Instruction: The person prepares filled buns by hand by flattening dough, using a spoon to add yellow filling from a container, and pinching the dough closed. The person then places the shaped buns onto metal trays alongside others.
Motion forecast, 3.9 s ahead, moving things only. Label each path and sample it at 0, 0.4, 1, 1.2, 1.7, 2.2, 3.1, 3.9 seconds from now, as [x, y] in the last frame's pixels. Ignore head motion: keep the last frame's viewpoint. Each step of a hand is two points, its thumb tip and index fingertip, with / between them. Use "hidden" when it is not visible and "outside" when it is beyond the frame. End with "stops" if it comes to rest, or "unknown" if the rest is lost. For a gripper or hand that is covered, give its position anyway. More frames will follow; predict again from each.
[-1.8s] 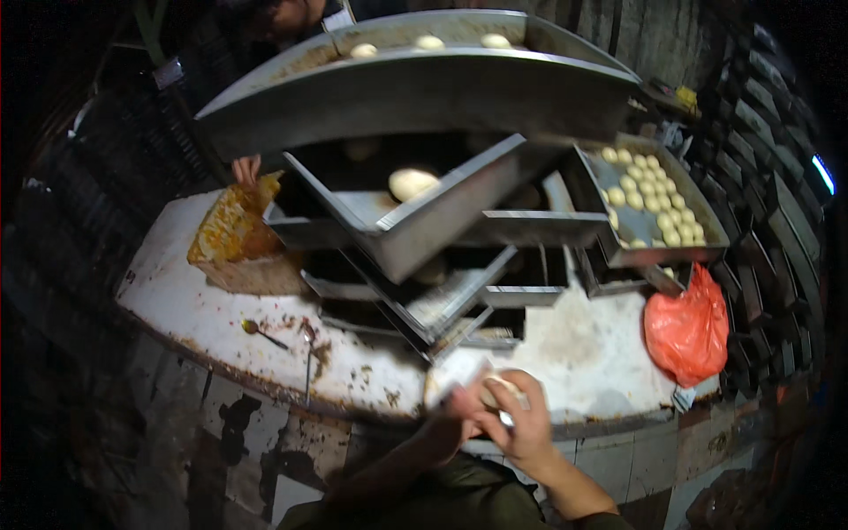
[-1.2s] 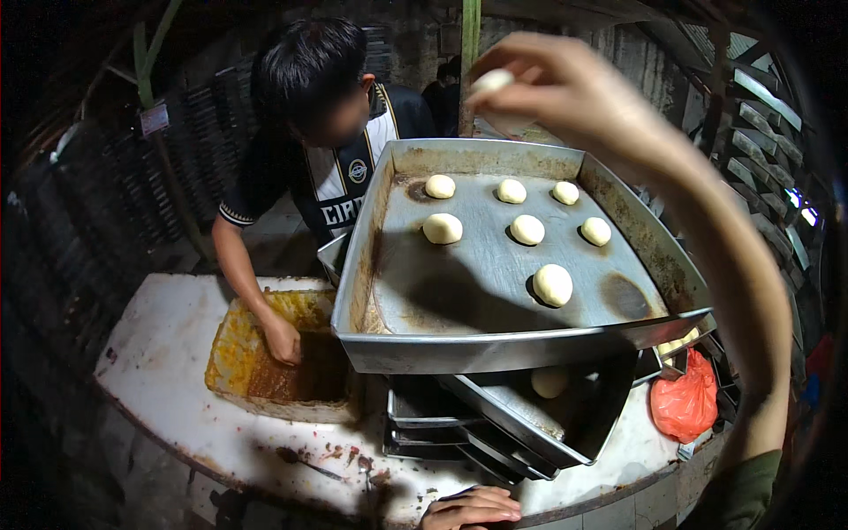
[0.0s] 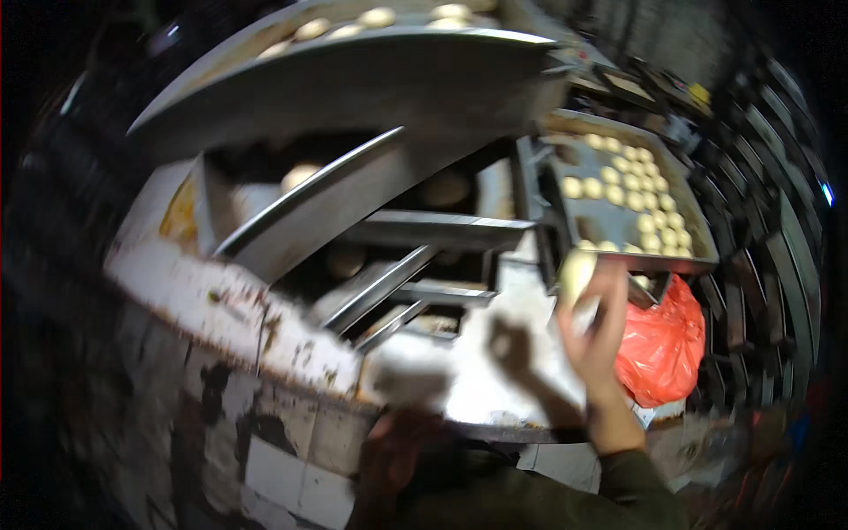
pale dough bun: [576, 276] [301, 484] [209, 405] [210, 355] [172, 294] [151, 241] [158, 356] [177, 452]
metal spoon with yellow residue: [224, 304] [224, 304] [213, 304] [177, 291] [188, 284] [198, 277] [219, 303] [219, 303]
left hand: [389, 447]/[410, 410] [311, 502]/[299, 464] [210, 406]/[209, 395] [210, 369]/[213, 343] [162, 298]/[179, 291] [139, 254]/[154, 237] [161, 363]/[167, 348] [174, 448]/[183, 442]
right hand: [563, 300]/[577, 293] [257, 437]/[264, 437] [219, 311]/[224, 313] [178, 299]/[179, 296] [214, 236]/[221, 234] [193, 285]/[194, 277] [157, 366]/[155, 359] [182, 456]/[175, 450]

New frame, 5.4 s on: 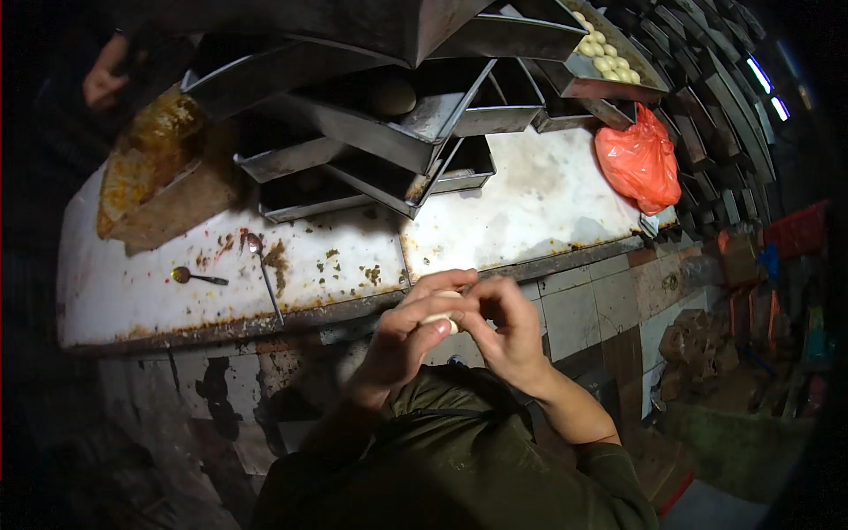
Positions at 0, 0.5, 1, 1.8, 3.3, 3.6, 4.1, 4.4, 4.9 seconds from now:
pale dough bun: [444, 313] [487, 269] [575, 256] [533, 193] hidden hidden hidden hidden [510, 413]
pale dough bun: hidden hidden hidden hidden hidden hidden [569, 41] [502, 337] [524, 392]
left hand: [445, 319]/[471, 295] [486, 257]/[480, 228] [572, 251]/[561, 227] [509, 178]/[528, 166] [653, 190]/[638, 186] [569, 74]/[563, 69] [567, 41]/[565, 31] [490, 340]/[492, 330] [509, 411]/[513, 385]
right hand: [459, 315]/[465, 300] [496, 298]/[502, 278] [584, 279]/[594, 269] [529, 215]/[545, 196] [554, 201]/[557, 182] [554, 202]/[551, 186] [559, 198]/[558, 176] [569, 197]/[562, 194] [501, 432]/[499, 412]

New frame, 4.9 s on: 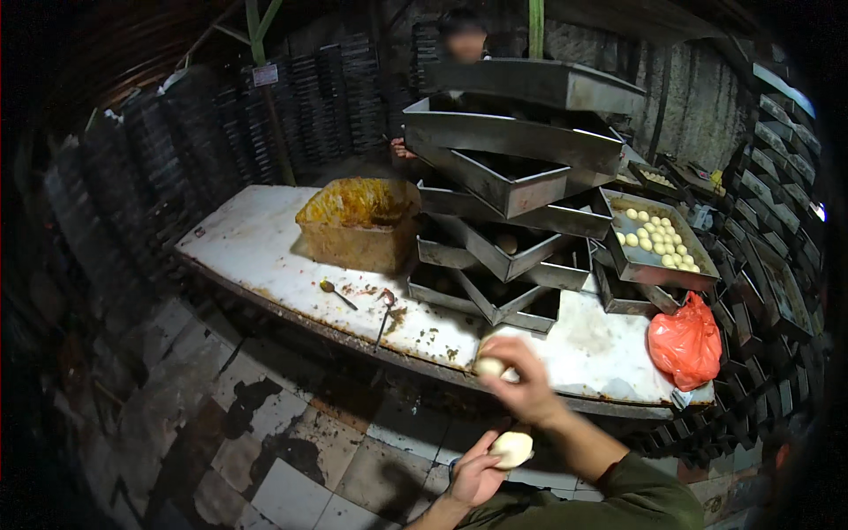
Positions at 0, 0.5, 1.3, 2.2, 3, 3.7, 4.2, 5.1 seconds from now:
pale dough bun: [511, 449] [426, 391] [333, 332] [303, 273] [296, 286] [296, 359] [296, 407] [523, 446]
left hand: [493, 460]/[506, 439] [420, 393]/[430, 376] [323, 340]/[339, 324] [298, 270]/[308, 273] [285, 284]/[295, 277] [291, 366]/[307, 356] [284, 401]/[299, 390] [519, 446]/[525, 444]
right hand: [482, 385]/[486, 356] [515, 93]/[514, 90] [351, 293]/[355, 295] [339, 234]/[342, 235] [348, 299]/[346, 297] [300, 354]/[298, 343] [287, 418]/[290, 397] [523, 463]/[528, 454]

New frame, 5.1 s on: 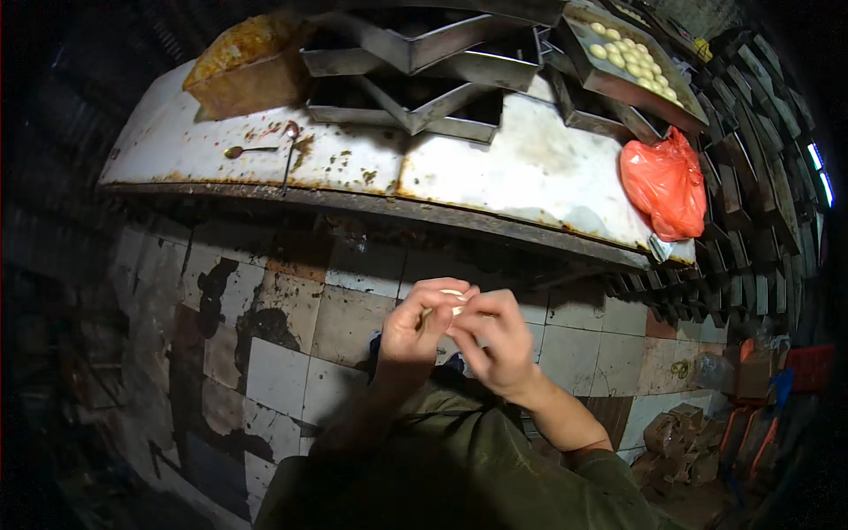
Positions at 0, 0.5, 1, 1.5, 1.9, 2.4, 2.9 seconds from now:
pale dough bun: [449, 305] [480, 193] [495, 160] [528, 192] [530, 234] [486, 225] [432, 157]
left hand: [442, 306]/[454, 300] [476, 197]/[485, 188] [493, 145]/[504, 154] [524, 186]/[536, 179] [533, 230]/[541, 227] [491, 225]/[501, 211] [418, 151]/[445, 156]
right hand: [454, 329]/[457, 317] [483, 212]/[491, 200] [489, 170]/[500, 162] [531, 192]/[534, 183] [528, 239]/[534, 234] [496, 224]/[502, 216] [440, 156]/[448, 141]

